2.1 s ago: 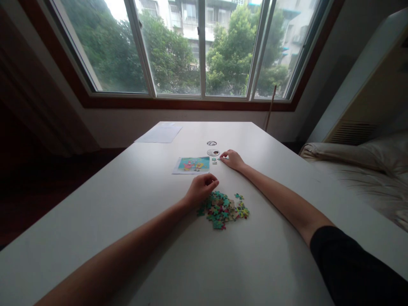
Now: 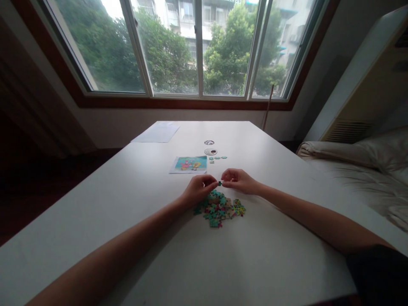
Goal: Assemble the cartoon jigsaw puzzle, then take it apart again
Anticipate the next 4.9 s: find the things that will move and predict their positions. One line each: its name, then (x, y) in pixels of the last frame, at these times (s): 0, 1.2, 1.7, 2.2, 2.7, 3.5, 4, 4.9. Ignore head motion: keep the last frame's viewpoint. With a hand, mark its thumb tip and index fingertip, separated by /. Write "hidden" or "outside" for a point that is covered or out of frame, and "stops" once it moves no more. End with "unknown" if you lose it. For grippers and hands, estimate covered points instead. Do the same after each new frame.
green patterned puzzle piece: (220, 183) (212, 180) stops
olive and tan puzzle piece: hidden hidden hidden hidden hidden hidden (234, 207) (225, 201)
left hand: (218, 183)/(217, 186) (208, 179)/(207, 182) (203, 183)/(209, 184) (204, 182)/(210, 179) (205, 183)/(210, 182) (221, 217)/(223, 202) (219, 208)/(224, 201) (222, 200)/(219, 205)
right hand: (222, 184)/(222, 181) (224, 181)/(223, 182) (222, 184)/(215, 179) (220, 183)/(215, 176) (224, 182)/(219, 183) (240, 218)/(232, 212) (238, 205)/(235, 204) (230, 199)/(228, 200)

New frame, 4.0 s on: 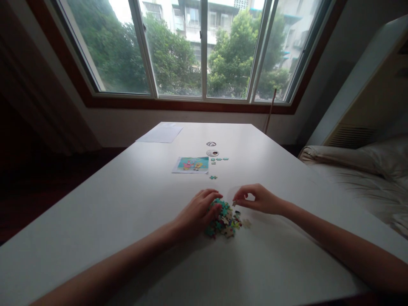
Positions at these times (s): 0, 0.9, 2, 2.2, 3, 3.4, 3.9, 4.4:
olive and tan puzzle piece: (234, 203) (226, 197) (225, 167) (220, 161) stops
yellow-green puzzle piece with beige back: (246, 224) (246, 224) (246, 224) (246, 224) (246, 224) (246, 224) (246, 224) (244, 214)
left hand: (220, 205)/(225, 200) (223, 198)/(220, 202) (207, 191)/(205, 196) (206, 190)/(204, 194) (206, 190)/(204, 195) (206, 191)/(205, 195) (207, 191)/(206, 196) (208, 194)/(208, 199)
right hand: (237, 203)/(235, 203) (230, 197)/(228, 198) (228, 167)/(229, 170) (223, 161)/(224, 164) (220, 162)/(220, 162) (221, 160)/(220, 161) (253, 229)/(251, 222) (246, 218)/(247, 216)

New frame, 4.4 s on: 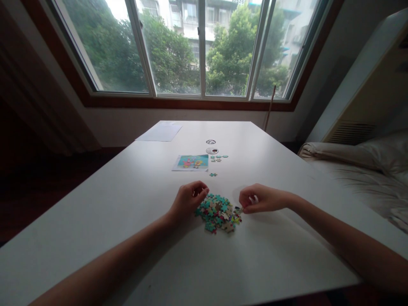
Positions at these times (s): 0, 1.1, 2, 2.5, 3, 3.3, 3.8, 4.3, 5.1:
yellow-green puzzle piece with beige back: (243, 209) (226, 199) (229, 181) (226, 177) (220, 174) stops
dark multicolored puzzle piece: (237, 208) (237, 208) (237, 208) (237, 208) (237, 208) (237, 208) (237, 208) (229, 192) (223, 192)
left hand: (208, 191)/(207, 195) (222, 203)/(220, 211) (212, 195)/(212, 201) (212, 195)/(212, 201) (211, 195)/(211, 201) (211, 195)/(211, 201) (212, 195)/(212, 201) (217, 199)/(218, 203) (222, 198)/(220, 202)
right hand: (245, 213)/(246, 211) (230, 199)/(230, 199) (233, 182)/(234, 184) (230, 177)/(228, 175) (223, 173)/(222, 173) (225, 172)/(224, 172) (240, 214)/(234, 210) (230, 197)/(233, 195) (225, 199)/(226, 202)

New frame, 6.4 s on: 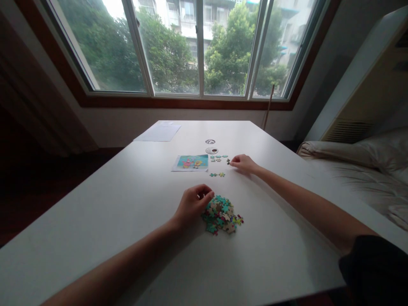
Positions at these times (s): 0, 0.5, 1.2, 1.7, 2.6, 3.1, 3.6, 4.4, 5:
yellow and red puzzle piece: (240, 219) (240, 219) (240, 219) (240, 219) (225, 200) (222, 193) (222, 193) (235, 178) (231, 175)
left hand: (214, 193)/(212, 198) (213, 194)/(212, 198) (213, 193)/(212, 198) (214, 193)/(213, 198) (225, 203)/(223, 206) (222, 195)/(220, 200) (221, 195)/(220, 199) (213, 192)/(213, 197) (213, 192)/(212, 197)
right hand: (232, 164)/(232, 166) (227, 162)/(228, 162) (224, 159)/(222, 158) (238, 210)/(238, 207) (227, 204)/(229, 200) (227, 194)/(228, 197) (226, 194)/(227, 197) (240, 178)/(240, 180) (234, 181)/(230, 177)

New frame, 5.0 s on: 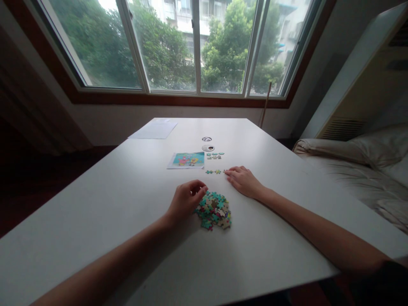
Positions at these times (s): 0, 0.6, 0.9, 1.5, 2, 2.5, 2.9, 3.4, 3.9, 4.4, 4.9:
green puzzle piece: hidden hidden (212, 197) (215, 189) (217, 193) (216, 190) (225, 175) (218, 163) (209, 161) stops
left hand: (207, 188)/(206, 193) (214, 199)/(213, 200) (214, 197)/(213, 199) (214, 194)/(213, 188) (216, 196)/(214, 199) (214, 190)/(212, 195) (205, 186)/(203, 190) stops
right hand: (228, 178)/(224, 173) (228, 177)/(223, 171) (227, 183)/(224, 183) (217, 193)/(218, 195) (218, 194)/(220, 197) (219, 191)/(220, 194) (229, 177)/(229, 181) (222, 163)/(222, 166) (212, 161)/(213, 160) (209, 161)/(209, 161) (211, 168)/(209, 169)

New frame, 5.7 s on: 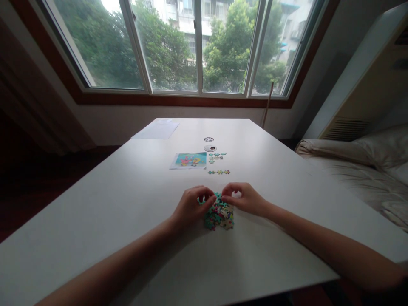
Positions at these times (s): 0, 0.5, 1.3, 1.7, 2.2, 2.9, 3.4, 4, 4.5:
teal puzzle piece: (218, 197) (219, 194) (225, 181) (221, 181) (217, 184) (211, 177) stops
teal puzzle piece: hidden hidden hidden hidden hidden hidden (216, 195) (215, 189) (221, 180)
left hand: (215, 198)/(214, 203) (215, 196)/(214, 201) (210, 189)/(208, 195) (209, 189)/(207, 195) (208, 188)/(206, 194) (207, 187)/(205, 194) (213, 195)/(213, 198) (211, 191)/(211, 195) (211, 189)/(210, 194)
right hand: (222, 199)/(223, 199) (224, 188)/(221, 190) (229, 182)/(230, 186) (225, 181)/(226, 185) (219, 183)/(219, 184) (218, 186)/(216, 186) (222, 194)/(223, 195) (224, 185)/(223, 188) (227, 181)/(227, 184)

